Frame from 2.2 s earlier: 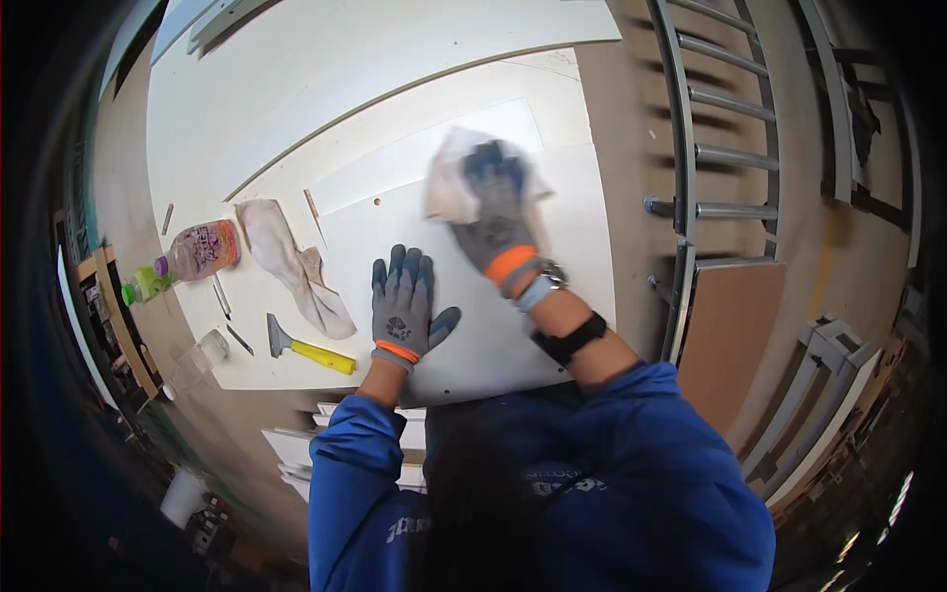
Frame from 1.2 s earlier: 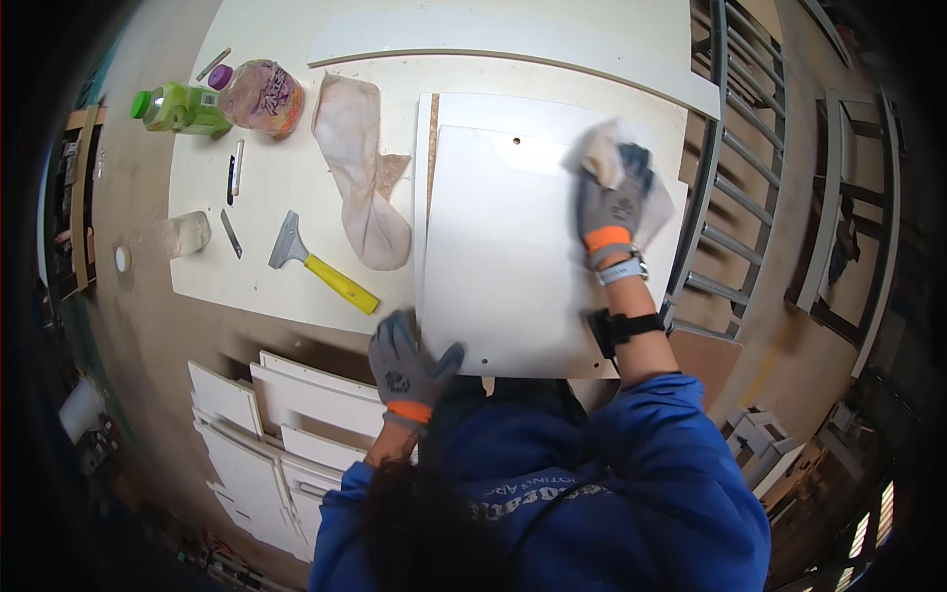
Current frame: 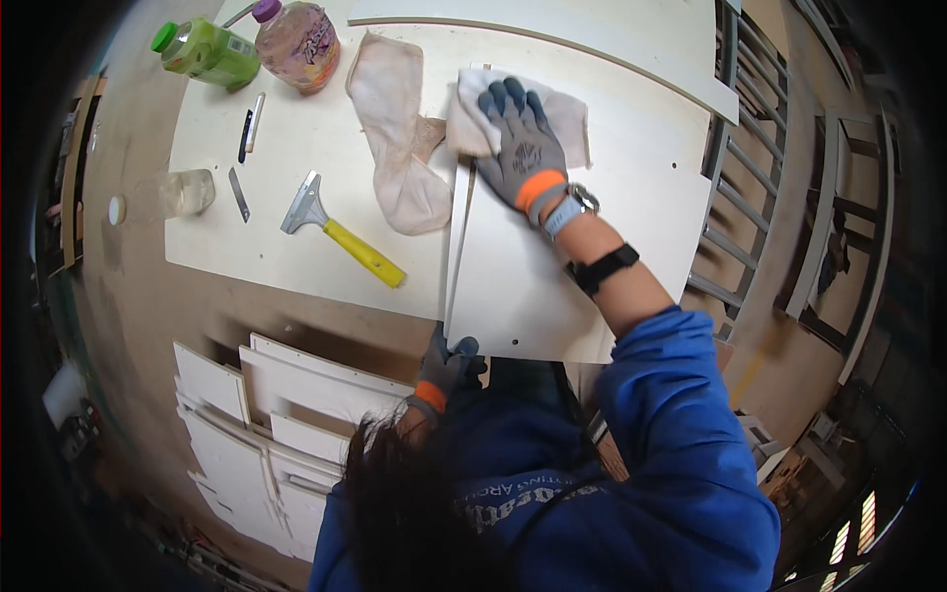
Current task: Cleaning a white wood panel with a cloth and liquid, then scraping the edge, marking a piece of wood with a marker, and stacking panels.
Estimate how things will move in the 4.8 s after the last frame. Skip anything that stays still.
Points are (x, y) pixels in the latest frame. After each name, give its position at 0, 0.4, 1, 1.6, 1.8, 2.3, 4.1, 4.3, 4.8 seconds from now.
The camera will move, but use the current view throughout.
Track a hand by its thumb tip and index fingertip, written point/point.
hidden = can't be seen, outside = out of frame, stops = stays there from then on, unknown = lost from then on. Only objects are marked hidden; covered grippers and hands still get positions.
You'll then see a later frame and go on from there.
white wood panel with drilled holes: (574, 244) (572, 239) (565, 237) (558, 239) (556, 239) (556, 235) (581, 226) (571, 223) (568, 221)
off-white folded cloth: (515, 118) (514, 115) (620, 171) (563, 218) (647, 162) (637, 153) (474, 330) (602, 330) (622, 340)
left hand: (473, 338)/(469, 339) (474, 336)/(470, 342) (460, 338)/(454, 338) (447, 334)/(443, 329) (445, 334)/(440, 326) (447, 332)/(445, 325) (491, 348)/(474, 311) (442, 319)/(477, 302) (438, 306)/(451, 290)
right hand: (468, 154)/(481, 97) (470, 151)/(482, 100) (576, 170)/(611, 140) (550, 254)/(549, 201) (601, 193)/(613, 148) (595, 179)/(608, 132) (474, 370)/(451, 331) (571, 360)/(577, 318) (589, 350)/(612, 324)

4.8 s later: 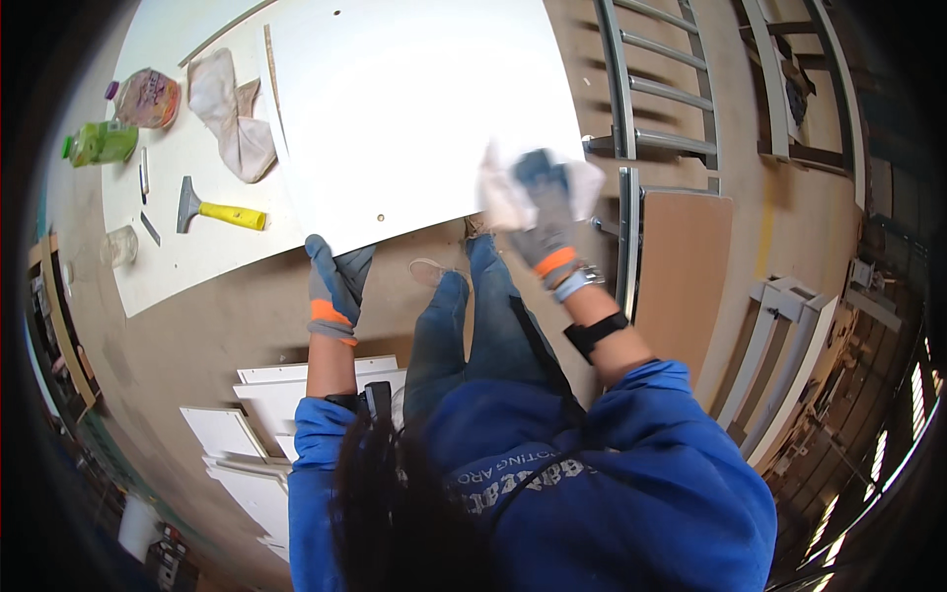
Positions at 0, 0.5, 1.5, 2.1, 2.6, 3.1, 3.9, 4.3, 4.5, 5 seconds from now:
white wood panel with drilled holes: (422, 104) (424, 101) (435, 97) (420, 96) (413, 109) (403, 110) (425, 115) (400, 122) (394, 124) (424, 106)
off-white folded cloth: (536, 188) (617, 150) (556, 210) (518, 37) (513, 41) (506, 68) (395, 43) (510, 8) (520, 6) (418, 48)
left hand: (312, 233)/(338, 222) (360, 184)/(327, 173) (382, 176)/(340, 145) (383, 174)/(340, 146) (319, 252)/(311, 273) (350, 252)/(353, 273) (342, 271)/(340, 294) (329, 271)/(337, 294) (332, 280)/(334, 304) (238, 225)/(242, 246)
right hand: (502, 216)/(513, 175) (586, 163)/(581, 146) (558, 246)/(547, 199) (491, 79)/(512, 37) (464, 55)/(497, 21) (458, 93)/(484, 53) (361, 61)/(386, 22) (478, 25)/(509, 2) (490, 14)/(528, 3) (437, 78)/(453, 38)

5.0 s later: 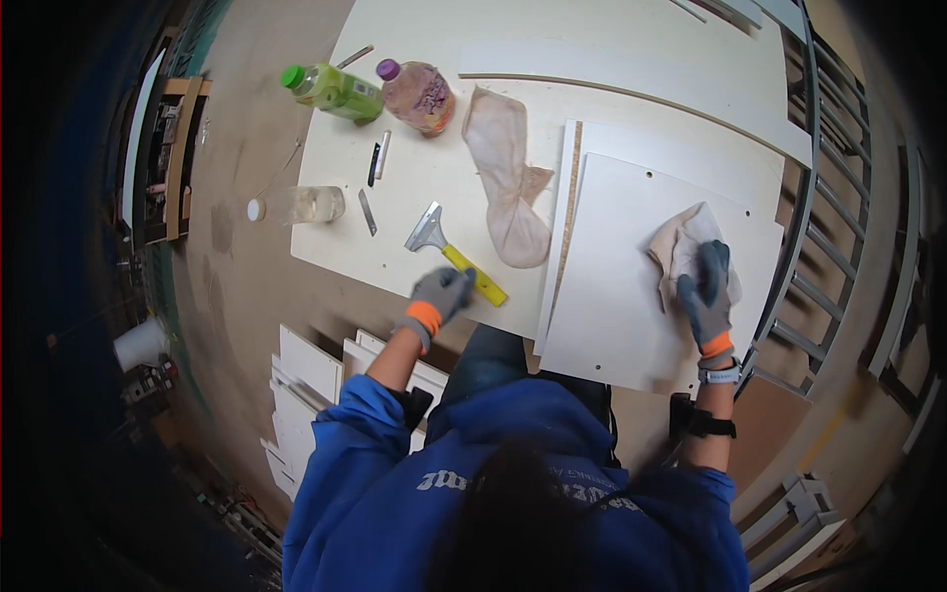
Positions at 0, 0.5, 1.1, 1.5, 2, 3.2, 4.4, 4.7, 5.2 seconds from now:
white marker: (383, 154) (397, 164) (412, 229) (422, 251) (422, 254) (373, 229) (539, 541) (609, 570) (674, 571)
black snap-off blade: (373, 164) hidden hidden hidden hidden (377, 272) (569, 571) outside outside
yellow-handled scraper: (457, 259) (457, 259) (467, 264) (488, 267) stops
left hand: (465, 278)/(456, 289) (400, 189)/(393, 172) (410, 237)/(401, 231) (419, 256)/(409, 248) (422, 256)/(412, 248) (392, 234)/(396, 232) (534, 501)/(540, 488) (591, 532)/(620, 518) (654, 534)/(683, 521)
right hand: (682, 279)/(707, 244) (699, 372)/(696, 358) outside outside outside (427, 436)/(432, 427) (562, 528)/(575, 519) (622, 554)/(636, 546) (653, 558)/(685, 556)

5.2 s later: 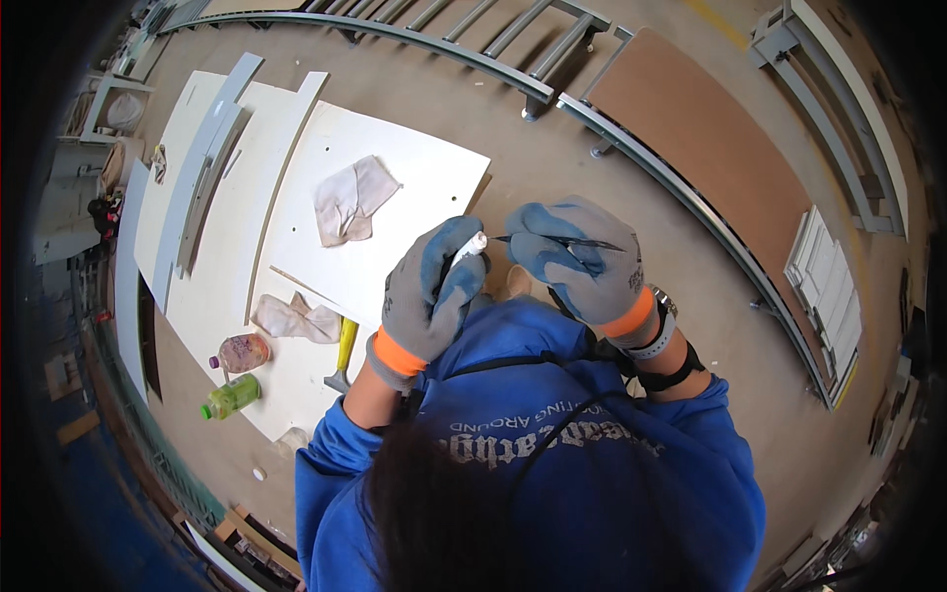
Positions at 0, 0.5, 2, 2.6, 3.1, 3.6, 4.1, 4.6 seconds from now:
white marker: (469, 249) (462, 218) (451, 197) (452, 195) (452, 196) (451, 196) (451, 193) (450, 180)
black snap-off blade: (570, 241) (548, 232) (544, 227) (545, 223) (551, 238) (542, 219) (555, 209) (555, 203)
left hand: (465, 273)/(465, 231) (457, 243)/(459, 201) (446, 202)/(448, 184) (447, 201)/(449, 184) (447, 200)/(448, 183) (444, 201)/(447, 183) (446, 198)/(448, 182) (453, 192)/(449, 184)
right hand: (534, 271)/(526, 219) (519, 243)/(519, 189) (508, 176)/(508, 183) (508, 178)/(508, 181) (516, 192)/(516, 195) (507, 173)/(507, 171) (520, 176)/(520, 175) (524, 184)/(519, 188)

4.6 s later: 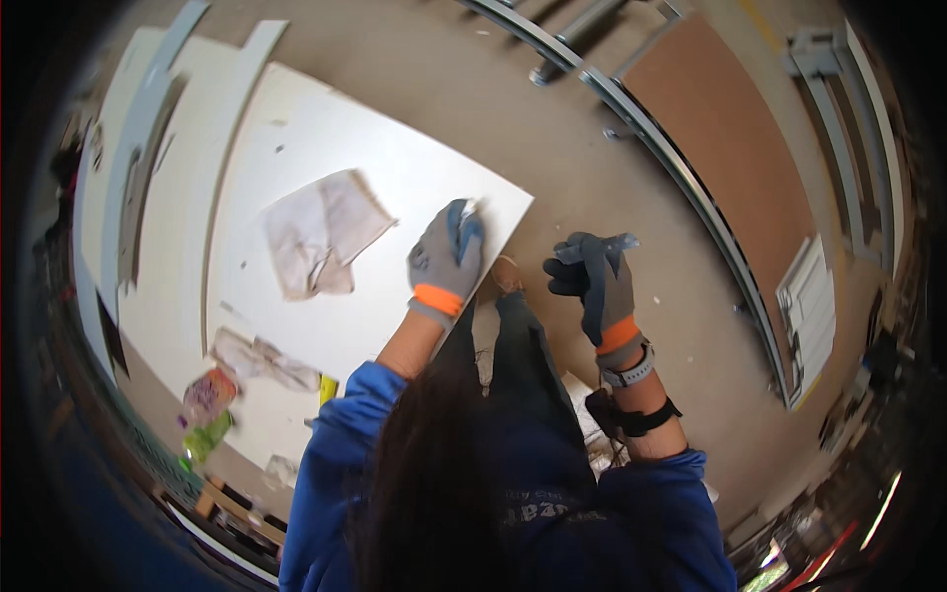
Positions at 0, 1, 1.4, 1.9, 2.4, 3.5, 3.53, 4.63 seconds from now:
white wood panel with drilled holes: (355, 229) (355, 229) (355, 229) (368, 243) (356, 249) (409, 243) (411, 248) (395, 246)
off-white folded cloth: (326, 234) (326, 234) (367, 294) (352, 270) (348, 122) (329, 95) (320, 101) (494, 52)
white marker: (469, 210) (275, 405) (265, 414) stops
black snap-off blade: (599, 247) (328, 381) (274, 408) stops
left hand: (471, 227)/(465, 208) (279, 398)/(275, 403) (384, 401)/(387, 392) (429, 363)/(449, 367) (420, 377)/(429, 370) (428, 347)/(449, 344) (424, 348)/(445, 346) (422, 339)/(439, 324)
right hand: (581, 244)/(568, 240) (322, 256)/(288, 190) (376, 331)/(340, 293) (359, 305)/(325, 265) (356, 157)/(333, 122) (341, 120)/(327, 110) (331, 118)/(316, 104) (444, 34)/(468, 50)

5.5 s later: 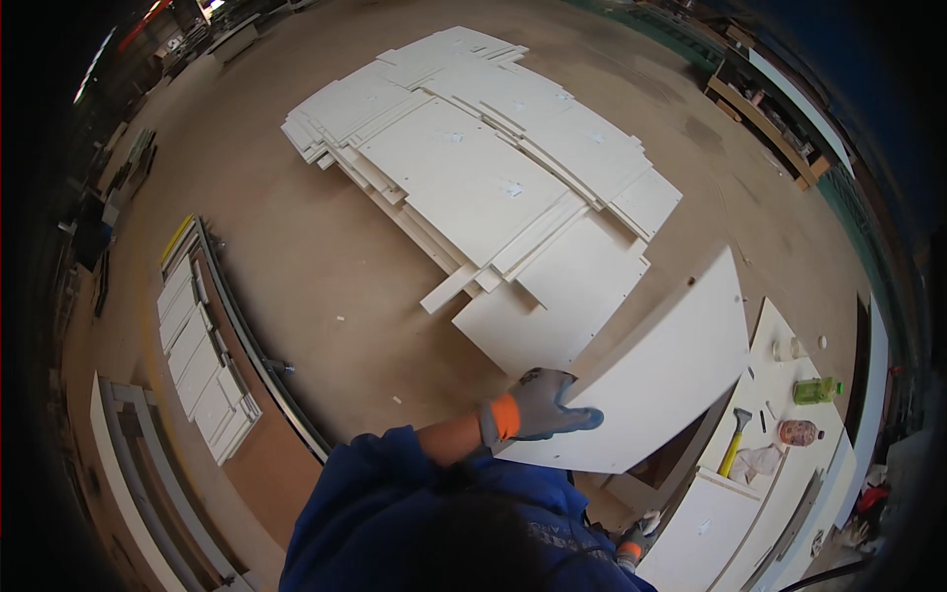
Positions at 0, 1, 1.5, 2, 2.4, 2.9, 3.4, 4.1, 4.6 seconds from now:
white wood panel with drilled holes: (658, 382) (279, 239) (343, 218) (368, 119) (439, 133) (461, 68) (507, 93) (558, 127) (586, 158)
off-white folded cloth: (645, 525) (307, 303) (304, 260) (357, 152) (387, 142) (414, 172) (405, 199) (408, 193) (424, 216)
left hand: (598, 418)/(578, 401) (257, 263)/(249, 270) (287, 246)/(278, 242) (304, 127)/(298, 135) (382, 111)/(398, 124) (424, 57)/(440, 64) (472, 73)/(483, 82) (522, 108)/(532, 118) (543, 148)/(543, 137)
right hand: (641, 519)/(643, 523) (288, 258)/(306, 263) (300, 238)/(310, 227) (373, 118)/(371, 123) (415, 124)/(420, 129) (412, 171)/(434, 167) (399, 199)/(424, 199) (411, 186)/(425, 201) (437, 214)/(441, 222)

